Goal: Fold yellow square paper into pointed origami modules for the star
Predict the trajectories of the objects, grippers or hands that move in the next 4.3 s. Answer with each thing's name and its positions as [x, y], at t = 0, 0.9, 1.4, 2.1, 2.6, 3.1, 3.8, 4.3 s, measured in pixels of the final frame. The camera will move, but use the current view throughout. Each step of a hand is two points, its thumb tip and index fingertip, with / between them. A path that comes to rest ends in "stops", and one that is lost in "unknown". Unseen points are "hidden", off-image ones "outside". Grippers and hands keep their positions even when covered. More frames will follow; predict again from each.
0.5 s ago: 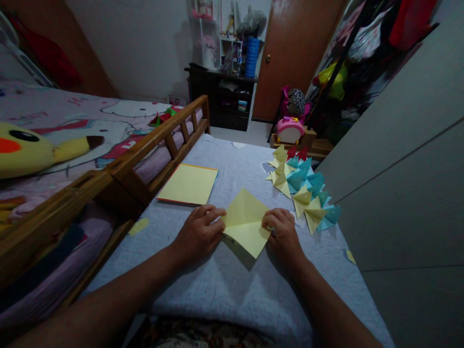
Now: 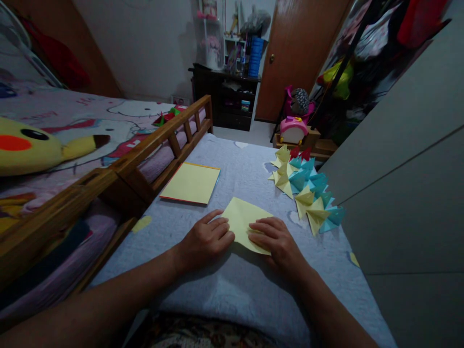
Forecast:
left hand: [229, 234]/[226, 241] [219, 241]/[223, 246] [225, 220]/[225, 205] [228, 221]/[230, 219] [227, 223]/[232, 220] [228, 229]/[239, 221] [228, 226]/[238, 216] [227, 226]/[237, 216]
right hand: [256, 249]/[248, 239] [263, 249]/[252, 246] [263, 226]/[264, 221] [263, 226]/[258, 227] [263, 225]/[260, 223] [262, 228]/[260, 221] [261, 228]/[260, 220] [260, 230]/[258, 224]

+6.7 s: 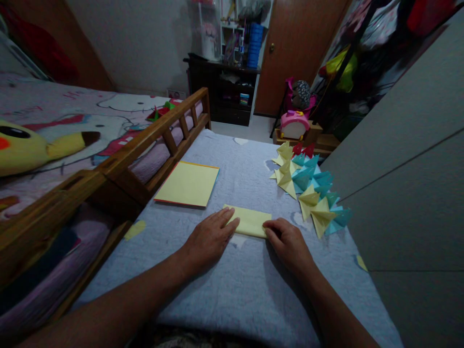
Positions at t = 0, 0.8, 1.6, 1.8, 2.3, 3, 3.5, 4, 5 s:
left hand: [231, 231]/[239, 220] [240, 257]/[245, 228] [229, 260]/[240, 228] [224, 255]/[235, 228] [223, 249]/[231, 234] [218, 246]/[222, 235] [215, 246]/[220, 237] [234, 255]/[242, 238] [229, 231]/[243, 211]
right hand: [268, 229]/[261, 229] [265, 236]/[255, 228] [254, 248]/[241, 228] [252, 251]/[237, 229] [249, 251]/[233, 230] [272, 252]/[254, 236] [297, 255]/[274, 238] [251, 248]/[241, 237] [269, 221]/[266, 213]

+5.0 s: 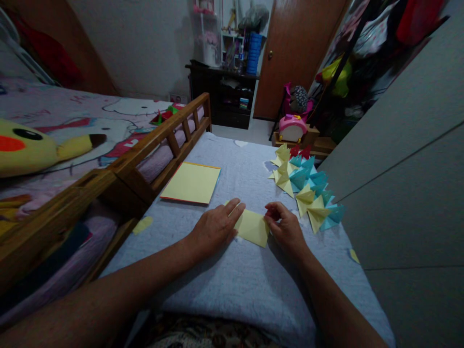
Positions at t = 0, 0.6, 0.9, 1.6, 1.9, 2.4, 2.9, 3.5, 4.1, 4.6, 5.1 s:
left hand: [230, 227]/[243, 208] [241, 218]/[245, 223] [233, 220]/[243, 222] [231, 222]/[233, 226] [233, 230]/[238, 234] [231, 229]/[232, 233] [230, 219]/[232, 198] [234, 227]/[241, 222] [239, 232]/[244, 224] [239, 231]/[244, 221] [236, 229]/[242, 220]
right hand: [268, 217]/[264, 210] [278, 218]/[271, 207] [288, 221]/[278, 197] [273, 227]/[262, 226] [268, 234]/[255, 233] [268, 233]/[260, 233] [268, 223]/[272, 202] [267, 223]/[271, 202] [268, 221]/[270, 204] stops

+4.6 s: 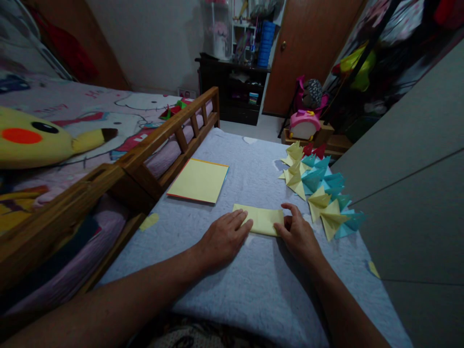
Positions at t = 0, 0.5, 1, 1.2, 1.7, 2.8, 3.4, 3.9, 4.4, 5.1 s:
left hand: [246, 233]/[251, 223] [243, 230]/[250, 221] [243, 228]/[249, 219] [243, 228]/[250, 219] [243, 227]/[249, 219] [241, 228]/[249, 220] [241, 228]/[249, 219] [240, 228]/[248, 219] [240, 228]/[248, 219] [247, 246]/[254, 224]
right hand: [277, 223]/[280, 208] [278, 223]/[280, 209] [278, 222]/[280, 208] [278, 222]/[280, 208] [278, 221]/[280, 208] [279, 221]/[285, 213] [280, 222]/[282, 217] [279, 221]/[277, 216] [280, 224]/[274, 221] [268, 230]/[260, 224]

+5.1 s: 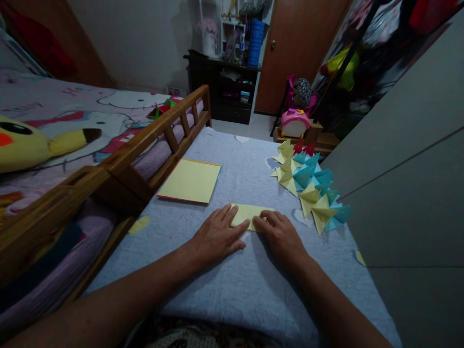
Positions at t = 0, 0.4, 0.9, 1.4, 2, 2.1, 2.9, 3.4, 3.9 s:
yellow origami paper sheet: [251, 217] [250, 216] [249, 216] [249, 217] [250, 218] [249, 218] [252, 218] [253, 205] [251, 212]
left hand: [241, 244]/[248, 222] [239, 251]/[247, 224] [223, 252]/[231, 228] [227, 242]/[234, 229] [221, 243]/[226, 232] [221, 243]/[226, 232] [239, 228]/[241, 202] [238, 220]/[237, 196] [230, 236]/[240, 232]
right hand: [262, 227]/[254, 222] [262, 230]/[253, 224] [258, 238]/[236, 224] [255, 240]/[234, 227] [291, 249]/[270, 233] [295, 250]/[273, 234] [269, 223]/[273, 198] [282, 214]/[279, 217] [280, 230]/[271, 229]

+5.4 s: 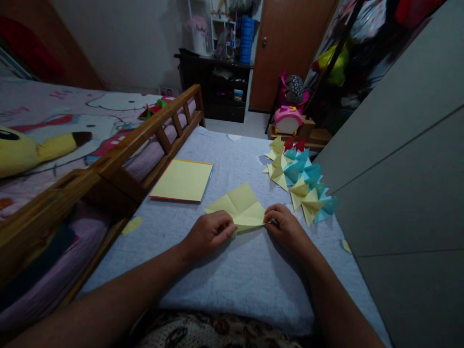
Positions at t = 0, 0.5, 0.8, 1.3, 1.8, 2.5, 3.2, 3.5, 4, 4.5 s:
left hand: [234, 226]/[231, 234] [231, 223]/[226, 229] [231, 221]/[226, 228] [227, 221]/[225, 225] [225, 218]/[223, 223] [225, 217]/[223, 222] [231, 225]/[232, 232] [247, 262]/[251, 226] [246, 260]/[249, 225] [244, 258]/[248, 225]

